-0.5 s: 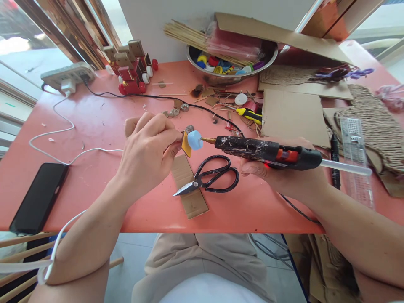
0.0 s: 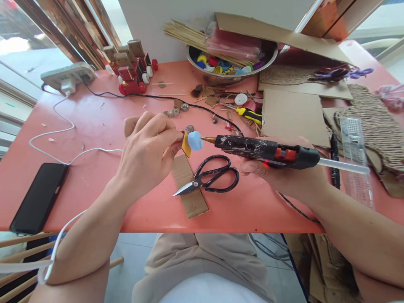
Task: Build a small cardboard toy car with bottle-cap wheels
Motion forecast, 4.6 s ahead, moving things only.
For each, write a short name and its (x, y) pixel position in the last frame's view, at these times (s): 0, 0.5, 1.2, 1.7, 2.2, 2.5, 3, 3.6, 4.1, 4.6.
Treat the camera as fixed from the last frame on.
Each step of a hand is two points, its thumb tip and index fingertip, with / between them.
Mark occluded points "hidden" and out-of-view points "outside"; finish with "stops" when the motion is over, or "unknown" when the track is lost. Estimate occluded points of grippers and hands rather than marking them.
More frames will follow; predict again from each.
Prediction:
black hot glue gun: (265, 151) (268, 152) (268, 152) (266, 153) (260, 140) (258, 140) (245, 157) (232, 174) stops
small cardboard car chassis: (184, 144) (184, 144) (184, 144) (181, 143) (167, 134) (161, 140) (163, 144) (168, 143) stops
light blue bottle cap: (196, 141) (195, 139) (196, 140) (194, 138) (181, 126) (171, 137) (174, 139) (179, 139) stops
left hand: (176, 136)/(185, 145) (173, 137)/(184, 145) (173, 138)/(183, 146) (172, 136)/(179, 145) (162, 130)/(166, 137) (158, 138)/(157, 146) (156, 143)/(157, 151) (163, 133)/(162, 135) (148, 156)/(155, 133) (150, 148)/(154, 130)
right hand: (232, 167)/(234, 165) (233, 165)/(243, 166) (236, 166)/(243, 168) (235, 168)/(243, 168) (234, 143)/(257, 149) (249, 147)/(264, 145) (253, 160)/(234, 151) (198, 142)/(181, 127) (181, 137)/(176, 134) (177, 140)/(176, 138)

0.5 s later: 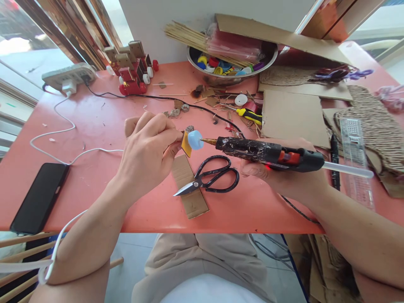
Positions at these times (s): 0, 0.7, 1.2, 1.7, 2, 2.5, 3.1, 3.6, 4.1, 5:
black hot glue gun: (268, 152) (268, 153) (266, 154) (260, 140) (258, 140) (245, 157) (233, 174) stops
small cardboard car chassis: (184, 144) (184, 144) (181, 143) (167, 135) (161, 140) (163, 145) stops
light blue bottle cap: (196, 140) (196, 140) (194, 138) (181, 126) (172, 137) (174, 139) (180, 139) stops
left hand: (173, 137)/(184, 146) (174, 138)/(184, 146) (172, 137)/(179, 146) (162, 130)/(167, 137) (158, 138)/(157, 146) (156, 143)/(157, 151) (164, 133)/(162, 136) (148, 157)/(156, 134) (150, 149)/(155, 130) (150, 148)/(155, 134)
right hand: (234, 166)/(243, 167) (236, 167)/(243, 169) (235, 168)/(244, 169) (234, 144)/(257, 149) (249, 148)/(265, 146) (253, 160)/(235, 152) (199, 142)/(181, 127) (181, 137)/(176, 135) stops

